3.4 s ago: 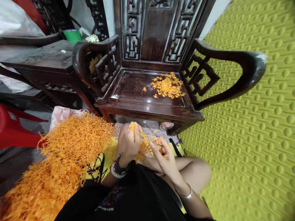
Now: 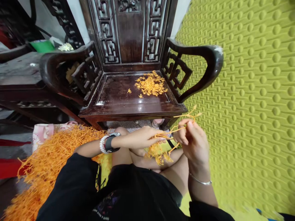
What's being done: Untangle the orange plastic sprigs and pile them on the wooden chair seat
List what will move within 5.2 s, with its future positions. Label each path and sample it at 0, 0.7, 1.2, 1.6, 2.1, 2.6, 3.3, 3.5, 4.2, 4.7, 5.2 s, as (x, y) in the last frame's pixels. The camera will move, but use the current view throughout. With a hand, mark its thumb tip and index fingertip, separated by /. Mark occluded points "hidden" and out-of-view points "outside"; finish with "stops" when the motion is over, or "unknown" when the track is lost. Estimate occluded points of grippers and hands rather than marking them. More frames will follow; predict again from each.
orange plastic sprig bunch: (162, 147) (152, 153) (148, 146) (143, 153) (139, 160) (134, 180) (160, 176) (208, 167) (191, 138) (184, 129) (173, 139)
small orange plastic sprig: hidden hidden hidden hidden hidden hidden (128, 183) (119, 128) (150, 86) hidden hidden
left hand: (164, 138)/(171, 137) (156, 137)/(159, 137) (154, 136)/(156, 135) (145, 140)/(151, 135) (152, 150)/(147, 151) (142, 163)/(135, 165) (142, 167)/(132, 162) (127, 125)/(118, 135) (158, 84)/(150, 78) (167, 81)/(167, 81) (166, 129)/(174, 133)
right hand: (190, 120)/(180, 124) (176, 121)/(173, 115) unknown

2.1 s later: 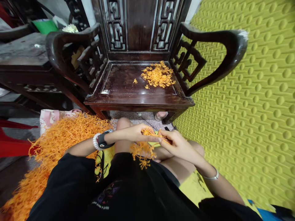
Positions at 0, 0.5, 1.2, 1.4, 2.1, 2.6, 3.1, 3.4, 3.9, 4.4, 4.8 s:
orange plastic sprig bunch: (145, 147) (140, 164) (167, 163) (216, 158) (201, 130) (194, 121) (183, 129) (178, 123) (179, 145) (172, 128) (172, 145)
small orange plastic sprig: hidden hidden (136, 166) (127, 115) (158, 77) hidden hidden hidden hidden hidden hidden
left hand: (160, 139)/(153, 140) (149, 150)/(141, 152) (150, 153)/(139, 149) (135, 113)/(126, 123) (167, 74)/(159, 68) (180, 70)/(178, 71) (175, 119)/(183, 123) (168, 115)/(179, 121) (188, 135)/(182, 122) (179, 100)/(183, 124) (170, 135)/(175, 138)
right hand: (156, 137)/(164, 144) (158, 156)/(169, 165) unknown

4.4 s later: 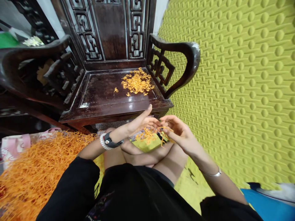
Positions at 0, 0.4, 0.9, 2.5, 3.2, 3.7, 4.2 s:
orange plastic sprig bunch: (151, 135) (154, 151) (188, 152) hidden (176, 124) (154, 137) (191, 143)
left hand: (153, 107)/(161, 128) (152, 142)/(156, 143) unknown
right hand: (162, 128)/(161, 120) (157, 138)/(155, 138) (192, 150)/(195, 159) unknown

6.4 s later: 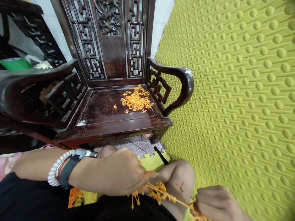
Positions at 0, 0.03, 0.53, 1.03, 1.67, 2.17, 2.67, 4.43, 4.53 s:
orange plastic sprig bunch: (160, 193) (162, 194) (184, 200) (206, 206) (178, 134) (160, 164) (217, 161) (227, 164) (201, 163)
small orange plastic sprig: hidden hidden hidden (123, 136) (139, 92) hidden hidden hidden hidden
small orange plastic sprig: hidden hidden hidden hidden hidden hidden (101, 109) (125, 147) (130, 143)

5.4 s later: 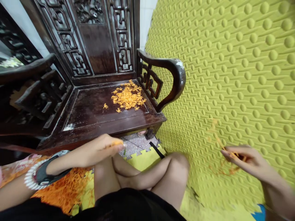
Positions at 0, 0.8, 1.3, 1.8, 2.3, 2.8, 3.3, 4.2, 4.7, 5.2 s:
orange plastic sprig bunch: (221, 150) (128, 165) hidden hidden hidden hidden hidden hidden hidden hidden
left hand: (126, 144)/(113, 154) (134, 182)/(131, 153) outside outside outside outside outside outside outside unknown
right hand: (216, 153)/(227, 165) (124, 167)/(122, 162) (82, 169)/(81, 166) (96, 114)/(97, 108) (112, 103)/(114, 98) (103, 114)/(105, 111) (102, 115)/(104, 112) outside outside outside

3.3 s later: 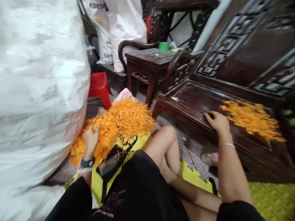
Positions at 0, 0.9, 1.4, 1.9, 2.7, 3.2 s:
large clump of orange plastic sprigs: (96, 139) (100, 132) (91, 128) (89, 112) (91, 149) (95, 136)
large white woven sack: (39, 92) (39, 92) (39, 92) (39, 92) outside outside
left hand: (98, 124)/(95, 126) (107, 152)/(97, 142) (95, 132)/(93, 137) (88, 101)/(81, 115) (77, 118)/(70, 105) (32, 96)/outside
right hand: (205, 113)/(207, 113) (127, 132)/(126, 127) (106, 142)/(112, 125) (110, 125)/(121, 109) (108, 140)/(110, 134) (117, 129)/(118, 129)

